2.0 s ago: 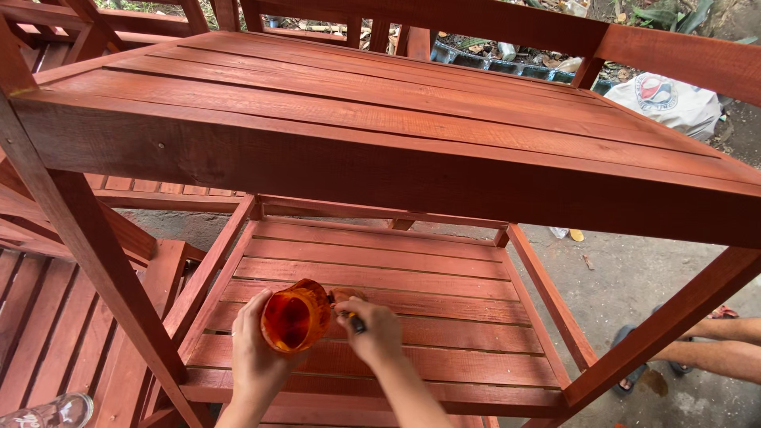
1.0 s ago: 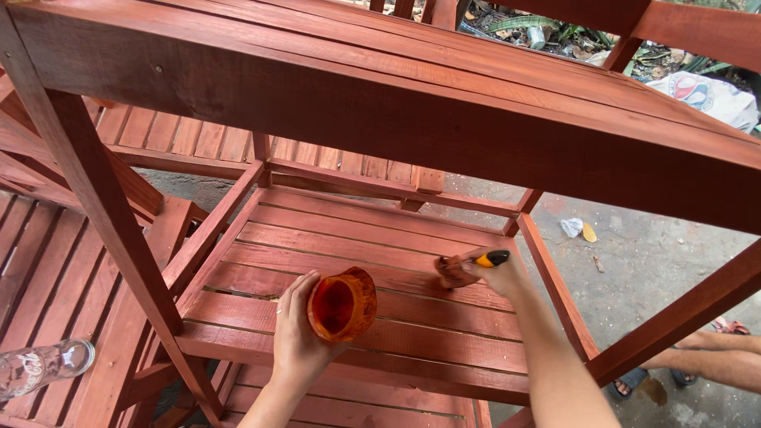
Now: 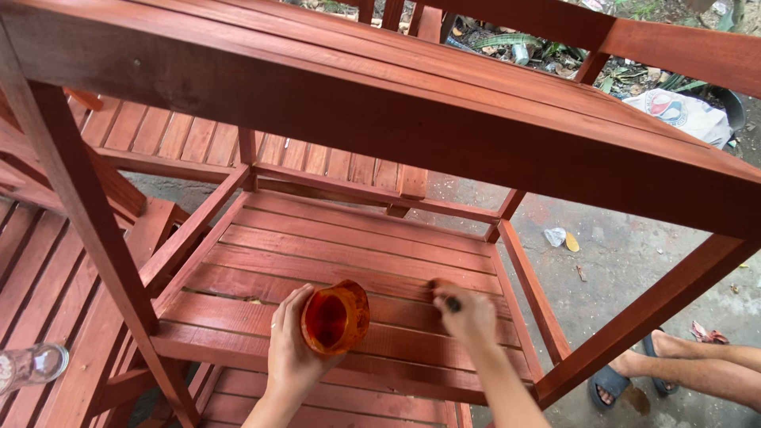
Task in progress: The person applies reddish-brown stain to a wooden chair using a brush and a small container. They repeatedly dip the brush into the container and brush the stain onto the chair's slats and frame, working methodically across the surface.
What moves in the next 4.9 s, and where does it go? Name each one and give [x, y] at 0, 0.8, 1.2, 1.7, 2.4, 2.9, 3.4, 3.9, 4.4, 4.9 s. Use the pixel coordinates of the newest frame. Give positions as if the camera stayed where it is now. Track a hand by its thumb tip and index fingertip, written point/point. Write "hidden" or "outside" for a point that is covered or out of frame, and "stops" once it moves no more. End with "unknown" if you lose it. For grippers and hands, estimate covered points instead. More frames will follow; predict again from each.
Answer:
orange plastic stain cup: [334, 317] [347, 326] [339, 333] [301, 333] [237, 312] [240, 289] [243, 275] [248, 285] [228, 291] [228, 319]
paintbrush with yellow and black handle: [445, 296] [445, 304] [474, 301] [432, 295] [409, 289] [354, 254] [273, 282] [271, 277] [358, 247] [399, 270]
left hand: [343, 342]/[308, 289] [354, 351]/[323, 294] [345, 360]/[313, 302] [315, 357]/[267, 305] [258, 329]/[197, 290] [254, 312]/[201, 260] [268, 296]/[209, 241] [260, 305]/[215, 250] [245, 313]/[186, 266] [245, 339]/[191, 293]
right hand: [442, 301]/[445, 291] [446, 308]/[444, 302] [472, 309]/[470, 298] [431, 298]/[435, 297] [396, 294]/[400, 284] [351, 252]/[355, 240] [265, 293]/[256, 274] [253, 288]/[252, 270] [361, 236]/[362, 237] [397, 259]/[403, 266]

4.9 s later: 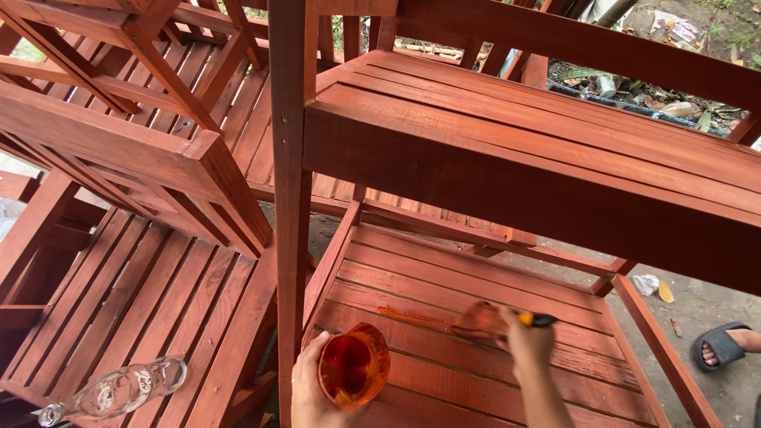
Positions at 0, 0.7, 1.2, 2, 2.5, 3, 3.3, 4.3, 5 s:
orange plastic stain cup: [353, 367] [343, 371] [332, 378] [328, 384] [325, 386] [353, 373] [346, 375] [391, 376] [431, 358]
paintbrush with yellow and black handle: [504, 322] [519, 320] [371, 272] [353, 282] [347, 281] [597, 351] [488, 337] [548, 350] [560, 341]
left hand: [368, 389]/[320, 337] [361, 391]/[310, 339] [331, 390]/[298, 356] [348, 398]/[295, 354] [350, 396]/[292, 355] [370, 392]/[321, 342] [365, 396]/[315, 343] [409, 402]/[364, 346] [441, 383]/[405, 332]
right hand: [502, 311]/[507, 318] [512, 306]/[519, 309] [369, 259]/[374, 261] [350, 274]/[351, 272] [342, 273]/[346, 271] [591, 337]/[606, 348] [485, 340]/[484, 330] [541, 359]/[545, 347] [556, 342]/[547, 327]

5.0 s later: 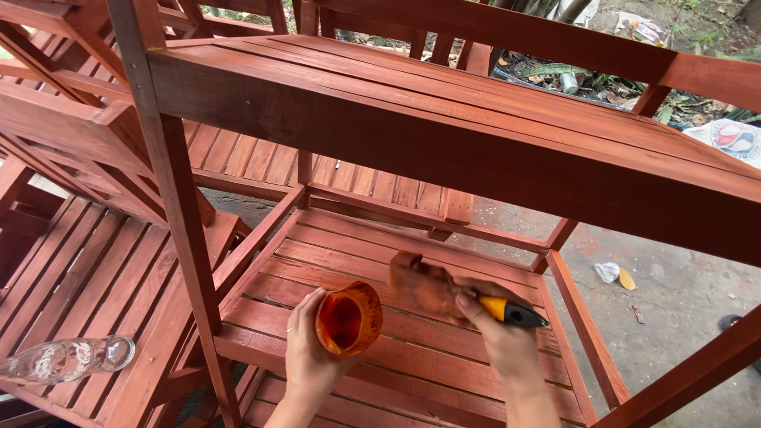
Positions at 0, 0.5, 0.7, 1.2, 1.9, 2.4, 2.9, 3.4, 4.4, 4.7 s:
orange plastic stain cup: [348, 319] [348, 314] [355, 316] [335, 297] [335, 305] [330, 308] [352, 316] [370, 319] [377, 325] [374, 328]
paintbrush with yellow and black handle: [464, 297] [399, 321] [383, 322] [438, 287] [550, 311] [399, 287] [460, 314] [503, 319] [539, 305] [566, 310]
left hand: [360, 344]/[320, 292] [364, 335]/[320, 287] [361, 333]/[331, 287] [349, 321]/[306, 276] [348, 331]/[307, 281] [342, 333]/[304, 286] [361, 343]/[327, 292] [379, 348]/[345, 291] [387, 352]/[350, 298] [382, 354]/[345, 300]
right hand: [458, 298]/[454, 286] [393, 332]/[381, 316] [371, 335]/[360, 318] [443, 285]/[440, 279] [544, 299]/[564, 305] [393, 293]/[393, 287] [456, 322]/[455, 313] [499, 322]/[502, 312] [529, 295]/[538, 296] [555, 307]/[564, 303]

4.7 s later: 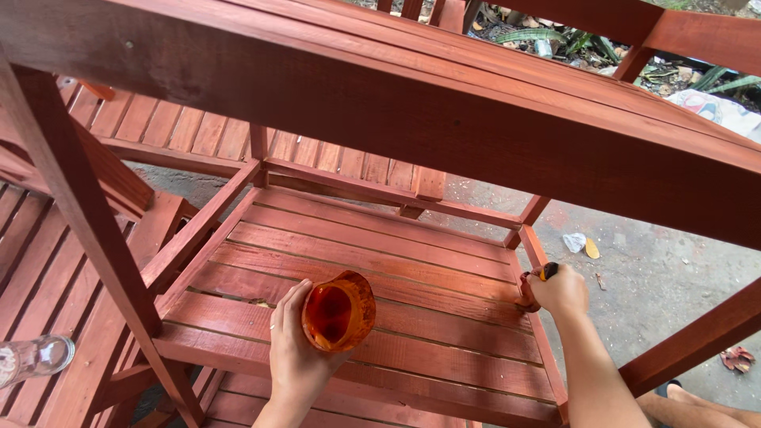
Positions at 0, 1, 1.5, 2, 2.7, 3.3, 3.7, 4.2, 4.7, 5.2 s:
orange plastic stain cup: [339, 311] [227, 325] [236, 320] [230, 315] [226, 316] [230, 302] [229, 301] [221, 306] [244, 282] [240, 286]
paintbrush with yellow and black handle: [537, 282] [352, 236] [358, 242] [467, 266] [469, 257] [350, 259] [324, 232] [270, 225] [346, 240] [270, 269]
left hand: [349, 338]/[306, 284] [255, 344]/[183, 303] [260, 342]/[195, 295] [255, 336]/[186, 291] [250, 339]/[181, 291] [252, 326]/[187, 279] [250, 321]/[187, 277] [243, 324]/[180, 280] [264, 305]/[206, 260] [265, 304]/[203, 262]
right hand: [527, 279]/[536, 275] [346, 230]/[347, 227] [348, 241]/[350, 233] [458, 262]/[465, 260] [459, 257]/[465, 249] [343, 261]/[344, 253] [321, 226]/[324, 226] [264, 221]/[268, 218] [344, 236]/[345, 227] [254, 277]/[255, 260]

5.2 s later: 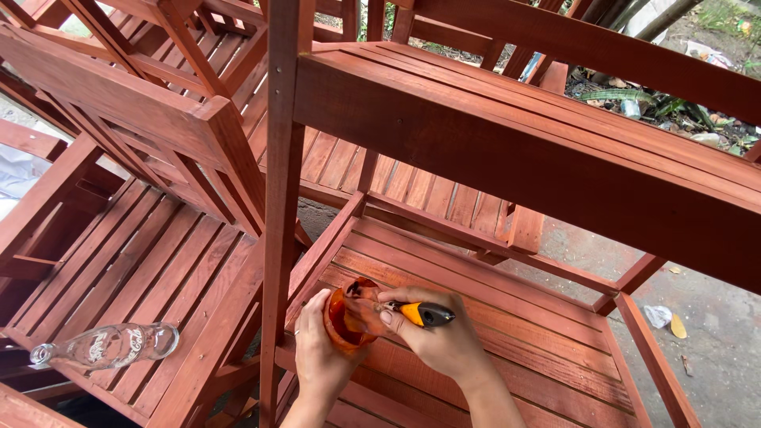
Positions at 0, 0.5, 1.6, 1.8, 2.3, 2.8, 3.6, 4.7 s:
orange plastic stain cup: [352, 317] [364, 319] [335, 338] [341, 333] [337, 334] [331, 341] stops
paintbrush with yellow and black handle: [397, 310] [380, 320] [400, 261] [445, 281] [415, 262] [369, 245] stops
left hand: [370, 339]/[325, 291] [369, 338]/[338, 287] [352, 355]/[302, 309] [357, 353]/[308, 303] [353, 351]/[304, 305] [349, 358]/[293, 313] stops
right hand: [384, 316]/[382, 299] [366, 332]/[362, 313] [401, 255]/[402, 254] [441, 270]/[442, 270] [406, 259]/[408, 258] [361, 241]/[361, 240] [360, 247]/[362, 244] [368, 243]/[371, 243]

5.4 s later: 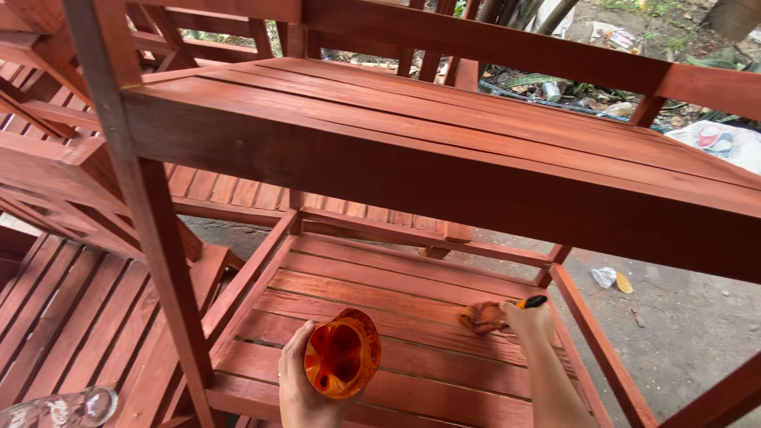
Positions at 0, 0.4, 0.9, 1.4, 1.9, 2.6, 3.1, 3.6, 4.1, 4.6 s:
orange plastic stain cup: [342, 353] [381, 360] [386, 377] [388, 382] [367, 403] outside outside [366, 386] [345, 309] [339, 299]
paintbrush with yellow and black handle: [504, 310] [543, 316] [482, 322] [477, 328] [525, 399] outside outside [452, 415] [460, 282] [520, 287]
left hand: [361, 376]/[308, 327] [396, 385]/[347, 329] [397, 394]/[351, 345] [400, 411]/[354, 344] outside/[336, 355] outside/[323, 382] outside/[326, 397] [378, 423]/[347, 338] [355, 335]/[321, 285] [356, 318]/[316, 276]
right hand: [501, 303]/[517, 311] [539, 311]/[547, 309] [472, 328]/[471, 316] [484, 325]/[477, 313] [547, 401]/[538, 367] outside outside [457, 421]/[467, 390] [462, 277]/[467, 280] [508, 283]/[516, 284]

